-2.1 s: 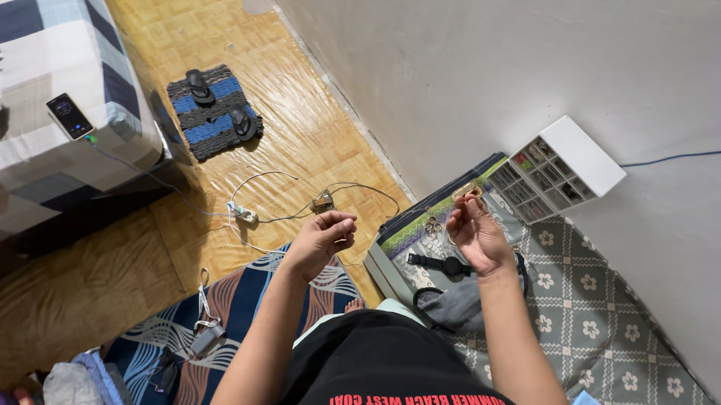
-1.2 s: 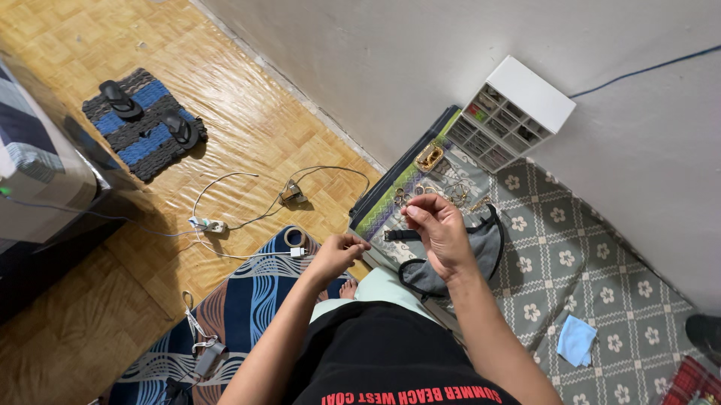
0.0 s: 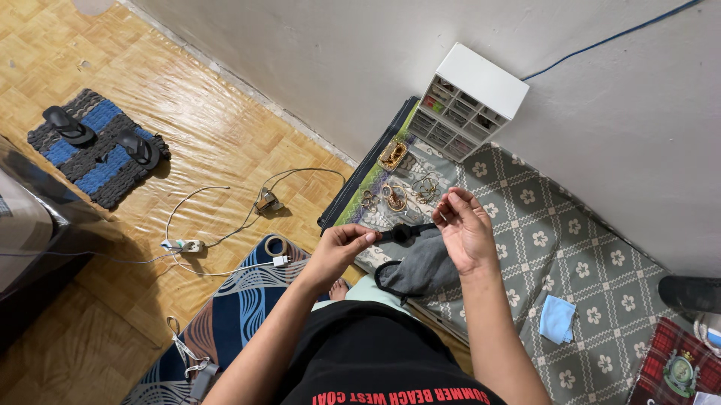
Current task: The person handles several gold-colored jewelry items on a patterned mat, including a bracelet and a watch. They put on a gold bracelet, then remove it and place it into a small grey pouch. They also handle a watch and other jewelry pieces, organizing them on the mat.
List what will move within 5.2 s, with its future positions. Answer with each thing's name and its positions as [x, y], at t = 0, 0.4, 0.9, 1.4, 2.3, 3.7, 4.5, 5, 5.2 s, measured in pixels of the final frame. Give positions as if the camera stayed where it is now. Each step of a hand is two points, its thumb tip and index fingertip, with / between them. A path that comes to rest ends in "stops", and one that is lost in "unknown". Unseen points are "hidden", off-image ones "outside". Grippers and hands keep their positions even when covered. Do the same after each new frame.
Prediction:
thin gold chain bracelet: [443, 214] [403, 227] [392, 229] [386, 231] [385, 223] [381, 221] [379, 225] [389, 228] [393, 228]
left hand: [372, 236]/[380, 237] [369, 229]/[388, 228] [378, 234]/[393, 222] [382, 231]/[386, 234] [375, 230]/[384, 225] [371, 225]/[380, 219] [370, 220]/[374, 223] [380, 230]/[386, 227] [384, 235]/[391, 226]
right hand: [455, 198]/[454, 192] [414, 219]/[415, 212] [401, 232]/[401, 225] [392, 236]/[391, 229] [388, 227]/[387, 216] [393, 224]/[385, 215] [384, 232]/[382, 220] [393, 228]/[392, 220] [400, 229]/[399, 222]

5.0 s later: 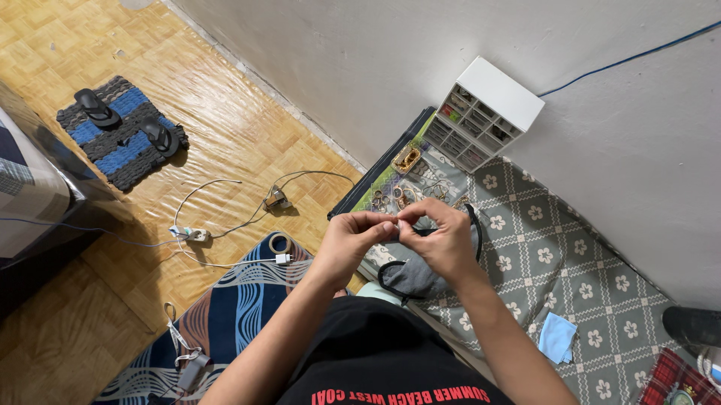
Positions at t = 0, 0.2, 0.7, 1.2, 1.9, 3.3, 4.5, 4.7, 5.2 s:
thin gold chain bracelet: [398, 224] [402, 224] [400, 227] [406, 222] [402, 213] [399, 225] [418, 237] [421, 237] [427, 234]
left hand: [389, 226]/[394, 224] [393, 231]/[400, 223] [394, 227]/[402, 222] [396, 225]/[402, 222] [398, 221]/[402, 213] [395, 231]/[391, 226] [395, 245]/[394, 250] [399, 249]/[398, 253] [418, 232]/[429, 215]
right hand: [402, 224]/[402, 216] [409, 225]/[408, 218] [409, 232]/[407, 221] [418, 224]/[411, 215] [410, 215]/[406, 209] [402, 224]/[401, 214] [450, 226]/[442, 225] [448, 223]/[440, 218] [440, 238]/[428, 232]

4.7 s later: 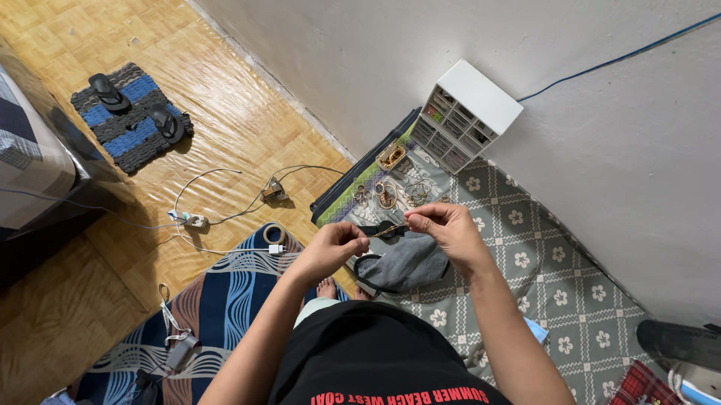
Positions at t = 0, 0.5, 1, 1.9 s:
thin gold chain bracelet: [388, 231] [392, 228] [420, 230] [447, 226]
left hand: [366, 241]/[366, 245] [384, 225]/[397, 210] [396, 231]/[415, 232] [433, 237]/[436, 233]
right hand: [413, 218]/[408, 213] [401, 231]/[392, 225] [434, 214]/[428, 208] [463, 213]/[461, 209]

